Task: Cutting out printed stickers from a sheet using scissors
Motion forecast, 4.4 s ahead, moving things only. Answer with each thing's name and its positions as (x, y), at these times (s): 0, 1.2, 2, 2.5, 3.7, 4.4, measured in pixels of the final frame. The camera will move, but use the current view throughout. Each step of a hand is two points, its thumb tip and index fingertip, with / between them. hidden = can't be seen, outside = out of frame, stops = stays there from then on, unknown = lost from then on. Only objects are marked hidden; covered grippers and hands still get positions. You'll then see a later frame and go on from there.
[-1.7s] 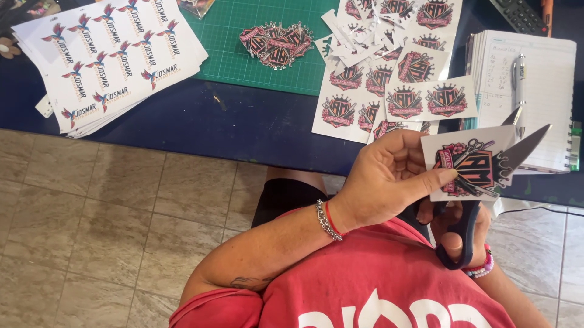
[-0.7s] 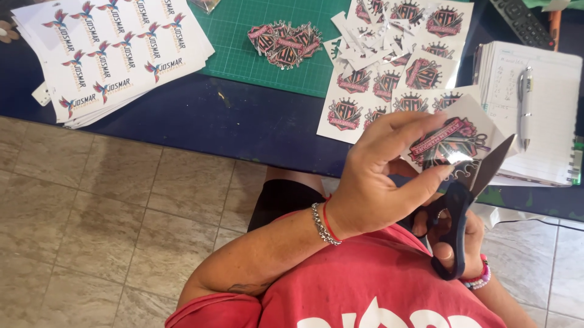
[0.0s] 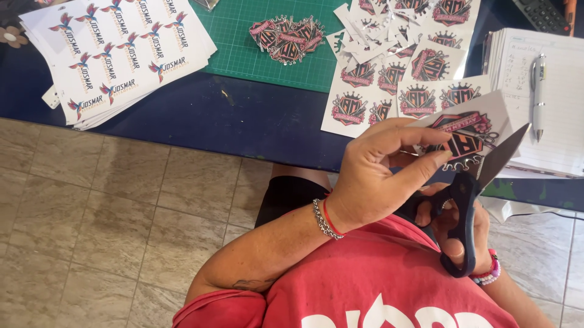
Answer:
dark-handled scissors: (469, 187) (460, 188) (462, 189) (455, 192) (458, 190) (466, 193)
pink and black crest sticker on white paper: (463, 135) (492, 133) (485, 134) (491, 139) (485, 132) (473, 142)
left hand: (443, 158)/(445, 138) (455, 143)/(454, 121) (450, 148)/(450, 123) (458, 144)/(469, 118) (454, 146)/(460, 119) (449, 157)/(468, 125)
right hand: (456, 247)/(443, 207) (456, 260)/(417, 202) (454, 255)/(421, 200) (452, 259)/(417, 205) (448, 254)/(420, 205) (464, 260)/(419, 195)

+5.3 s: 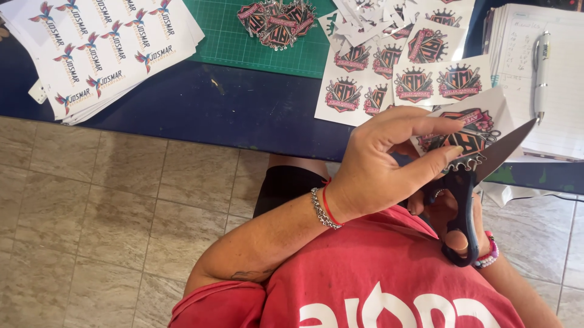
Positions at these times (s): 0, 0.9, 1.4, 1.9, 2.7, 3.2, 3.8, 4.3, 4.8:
dark-handled scissors: (465, 182) (479, 183) (479, 183) (475, 182) (468, 184) (466, 182) (473, 188) (485, 198) (483, 215)
pink and black crest sticker on white paper: (465, 135) (478, 143) (484, 146) (476, 136) (473, 132) (470, 131) (465, 149) (478, 170) (491, 177)
left hand: (453, 154)/(458, 132) (466, 162)/(460, 154) (469, 166)/(463, 158) (459, 158)/(458, 131) (451, 143)/(459, 121) (451, 146)/(453, 121) (456, 162)/(469, 111) (466, 156)/(482, 111) (468, 166)/(459, 144)
right hand: (457, 243)/(426, 177) (452, 235)/(445, 167) (449, 235)/(437, 195) (451, 238)/(445, 201) (452, 242)/(427, 189) (451, 241)/(424, 190) (462, 252)/(428, 181) (473, 257)/(430, 181) (467, 246)/(433, 177)

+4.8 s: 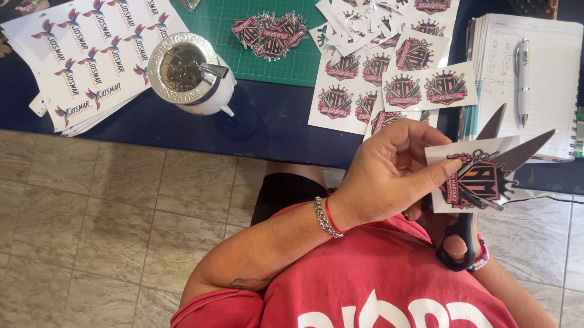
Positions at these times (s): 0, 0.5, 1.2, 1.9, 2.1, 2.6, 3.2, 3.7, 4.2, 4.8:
dark-handled scissors: (470, 215) (466, 212) (463, 218) (462, 212) (462, 210) (445, 187) (435, 166) stops
pink and black crest sticker on white paper: (474, 178) (468, 172) (489, 170) (498, 168) (495, 167) (460, 138) (410, 136) stops
left hand: (452, 167)/(442, 147) (449, 162)/(441, 143) (464, 163)/(446, 147) (471, 164)/(446, 151) (468, 163)/(447, 149) (436, 131)/(427, 111) (409, 132)/(407, 111) (407, 135)/(412, 110) stops
right hand: (456, 245)/(422, 180) (438, 229)/(422, 183) (448, 233)/(436, 163) (443, 229)/(432, 184) (442, 227)/(439, 178) (427, 203)/(421, 186) (431, 214)/(426, 197) (431, 217)/(423, 197) stops

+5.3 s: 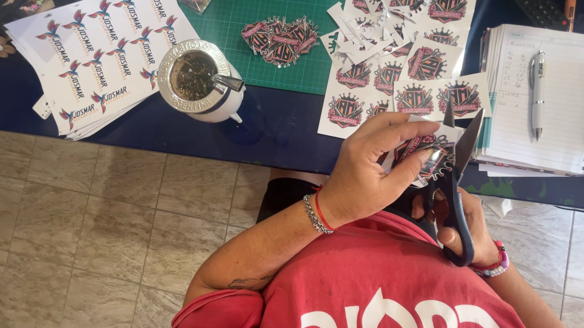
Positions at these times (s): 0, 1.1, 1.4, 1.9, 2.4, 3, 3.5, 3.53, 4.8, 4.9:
dark-handled scissors: (450, 182) (451, 183) (460, 179) (550, 140) (439, 185) (427, 185) stops
pink and black crest sticker on white paper: (426, 155) (428, 156) (431, 155) (444, 166) (424, 139) stops
left hand: (425, 151)/(434, 127) (425, 154)/(432, 127) (425, 149)/(426, 139) (438, 175)/(438, 165) (415, 154)/(423, 134) stops
right hand: (445, 235)/(433, 209) (446, 235)/(438, 208) (440, 230)/(441, 209) (457, 172)/(482, 145) (433, 250)/(404, 176) (427, 243)/(399, 186) (428, 243)/(399, 183) (428, 244)/(399, 183) (427, 239)/(401, 193) (426, 239)/(408, 214)

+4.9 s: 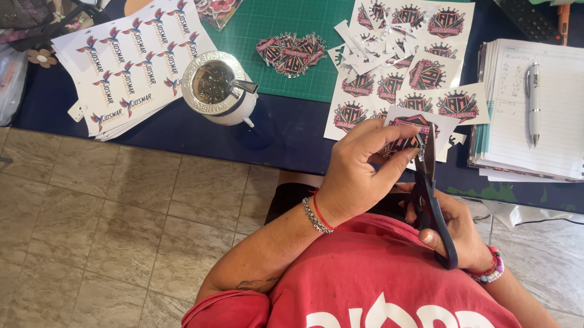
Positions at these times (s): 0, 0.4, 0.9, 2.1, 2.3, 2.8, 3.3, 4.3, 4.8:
dark-handled scissors: (426, 187) (429, 186) (435, 185) (452, 186) (452, 186) (450, 185) (446, 186) (460, 187) (456, 184)
pink and black crest sticker on white paper: (414, 136) (415, 134) (416, 143) (429, 151) (430, 150) (426, 147) (422, 146) (442, 156) (436, 146)
left hand: (412, 149)/(416, 130) (414, 147)/(418, 128) (417, 152)/(412, 112) (433, 163)/(414, 134) (430, 161)/(418, 128) (427, 160)/(421, 124) (423, 157)/(422, 121) (434, 164)/(421, 140) (435, 168)/(422, 136)
right hand: (423, 233)/(408, 212) (425, 232)/(406, 208) (440, 239)/(396, 183) (442, 234)/(418, 204) (443, 235)/(417, 189) (441, 235)/(416, 189) (439, 236)/(413, 190) (448, 234)/(435, 203) (443, 232)/(426, 203)

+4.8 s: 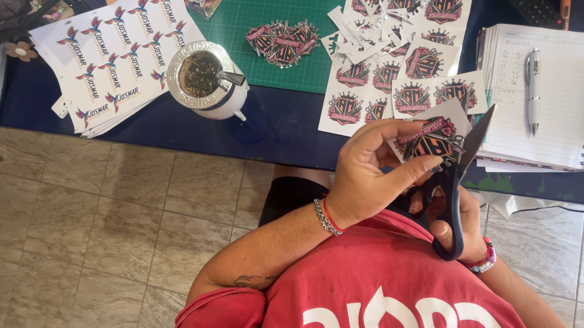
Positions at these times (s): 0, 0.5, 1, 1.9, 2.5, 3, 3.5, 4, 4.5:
dark-handled scissors: (453, 178) (445, 176) (445, 178) (445, 179) (441, 178) (440, 180) stops
pink and black crest sticker on white paper: (433, 139) (425, 131) (425, 135) (424, 138) (425, 127) stops
left hand: (431, 163)/(418, 130) (421, 147)/(415, 121) (420, 149)/(417, 122) (422, 153)/(415, 128) (414, 141)/(423, 115) (413, 138)/(416, 119) (413, 141)/(419, 119) (416, 136)/(426, 115) (416, 140)/(426, 119)
right hand: (439, 227)/(423, 197) (434, 228)/(425, 200) (438, 232)/(409, 183) (436, 231)/(414, 184) (434, 232)/(411, 188) (435, 233)/(406, 184) (435, 234)/(407, 185) stops

